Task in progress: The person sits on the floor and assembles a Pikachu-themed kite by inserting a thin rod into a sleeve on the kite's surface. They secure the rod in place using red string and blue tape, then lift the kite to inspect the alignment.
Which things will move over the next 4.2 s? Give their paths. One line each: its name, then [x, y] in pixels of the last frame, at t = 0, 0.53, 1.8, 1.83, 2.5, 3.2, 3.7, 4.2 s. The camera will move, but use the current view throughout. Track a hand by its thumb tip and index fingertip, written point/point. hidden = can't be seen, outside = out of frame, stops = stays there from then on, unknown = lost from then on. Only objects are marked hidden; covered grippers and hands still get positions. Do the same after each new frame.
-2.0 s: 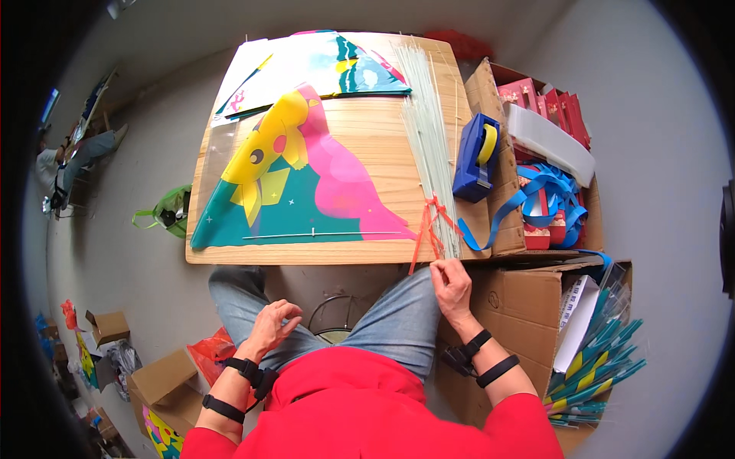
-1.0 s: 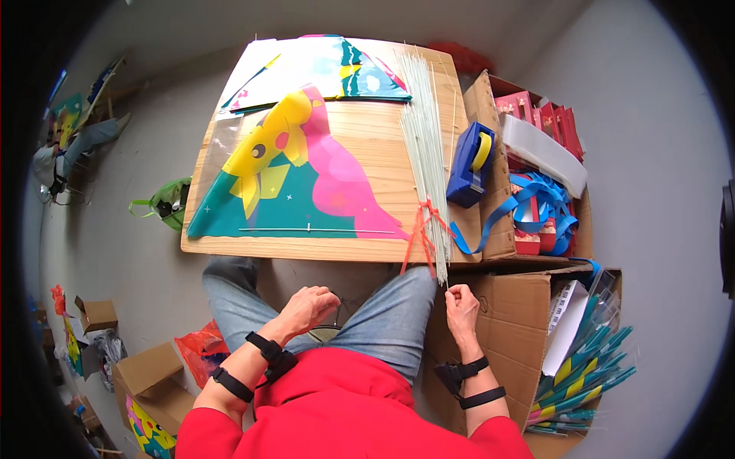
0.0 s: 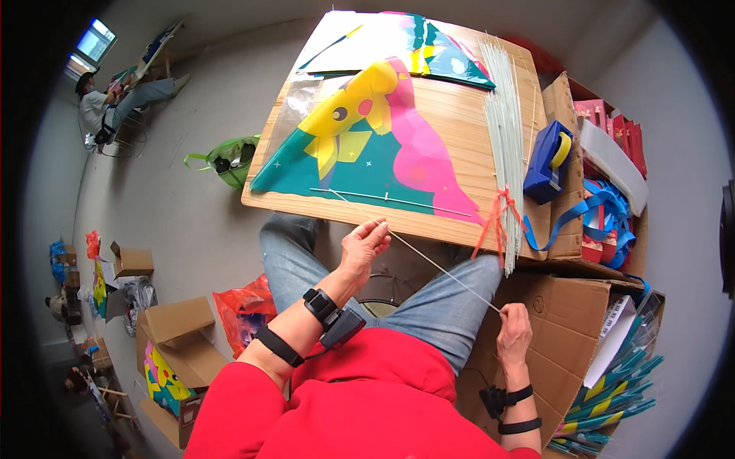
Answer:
thin white rod: [413, 249] [408, 213] [508, 297] [508, 298] [514, 231] hidden hidden hidden
left hand: [383, 224]/[385, 220] [326, 198]/[332, 199] [514, 251]/[509, 257] [513, 250]/[509, 257] [458, 292]/[456, 293] [363, 263]/[362, 256] [381, 238]/[386, 220] [386, 215]/[390, 179]
right hand: [504, 316]/[506, 313] [485, 245]/[485, 241] [495, 392]/[498, 386] [495, 388]/[498, 382] [512, 289]/[520, 293] [413, 213]/[412, 206] [417, 212]/[418, 203] [407, 210]/[408, 202]

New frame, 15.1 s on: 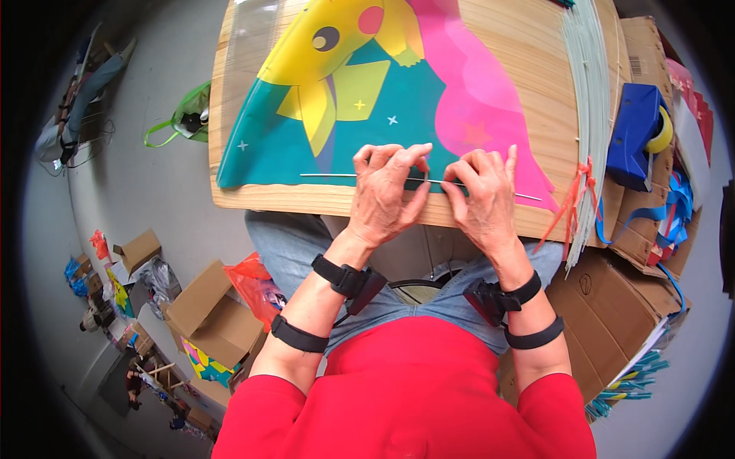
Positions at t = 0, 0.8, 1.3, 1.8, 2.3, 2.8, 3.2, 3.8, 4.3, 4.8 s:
thin white rod: hidden hidden hidden hidden hidden hidden [575, 116] [556, 273] [562, 261] [564, 258]
left hand: [422, 184]/[431, 144] [426, 195]/[416, 147] [429, 271]/[439, 267] [461, 282]/[470, 278] [472, 266]/[480, 262] [482, 263]/[487, 258] [497, 241]/[502, 230] [539, 304]/[537, 298] [549, 282]/[544, 278] [554, 284]/[550, 280]
right hand: [448, 183]/[452, 179] [474, 203]/[488, 189] [573, 256]/[575, 252] [561, 144]/[562, 144] [567, 132]/[567, 135] [554, 115]/[553, 119] [579, 104]/[579, 105] [560, 270]/[563, 267] [577, 256]/[581, 249] [606, 131]/[605, 134]

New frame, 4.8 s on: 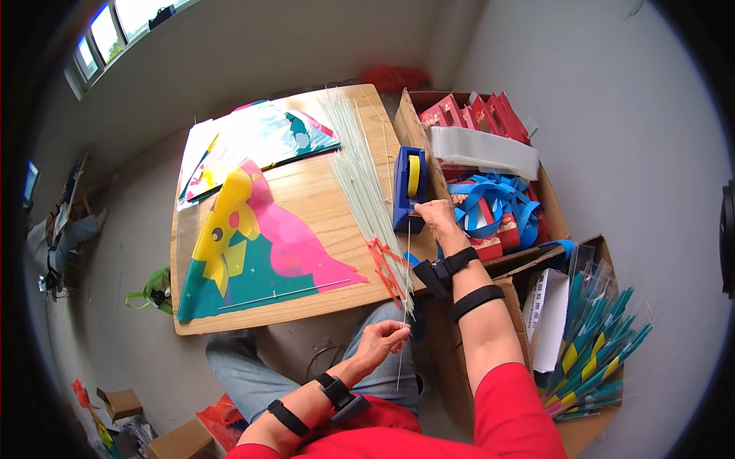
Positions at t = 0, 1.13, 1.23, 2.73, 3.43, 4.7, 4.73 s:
strip of clear tape: [413, 209] [420, 313] [420, 313] [409, 313] [263, 318] [262, 340] [263, 339]
left hand: [408, 329]/[409, 330] [418, 320]/[418, 324] [418, 319]/[417, 324] [409, 235]/[406, 239] [155, 289]/[156, 285] [192, 354]/[194, 350] [191, 354]/[194, 349]
right hand: [411, 207]/[417, 208] [421, 395]/[419, 398] [420, 394]/[418, 398] [425, 407]/[425, 406] [369, 323]/[370, 323] [360, 309]/[363, 302] [362, 308]/[365, 302]

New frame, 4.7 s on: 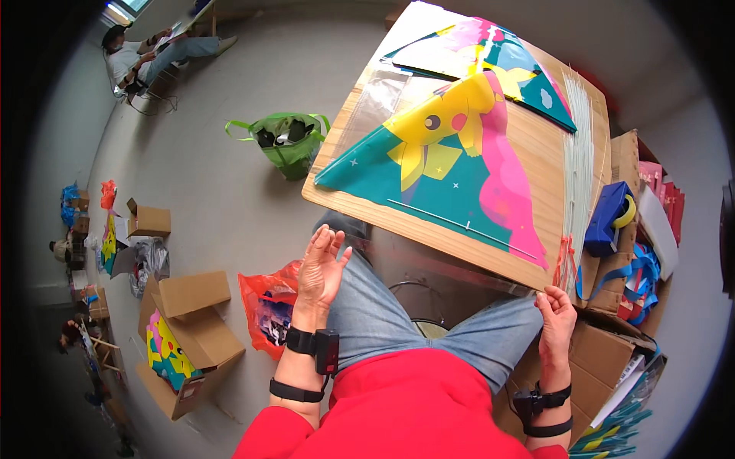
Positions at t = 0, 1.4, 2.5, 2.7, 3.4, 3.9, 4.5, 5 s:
strip of clear tape: [436, 266] [456, 254] [461, 234] stops
left hand: [321, 232]/[325, 226] [354, 201]/[356, 198] [358, 189]/[356, 187] stops
right hand: [539, 294]/[542, 289] [550, 289]/[555, 283] [539, 264]/[552, 265] stops

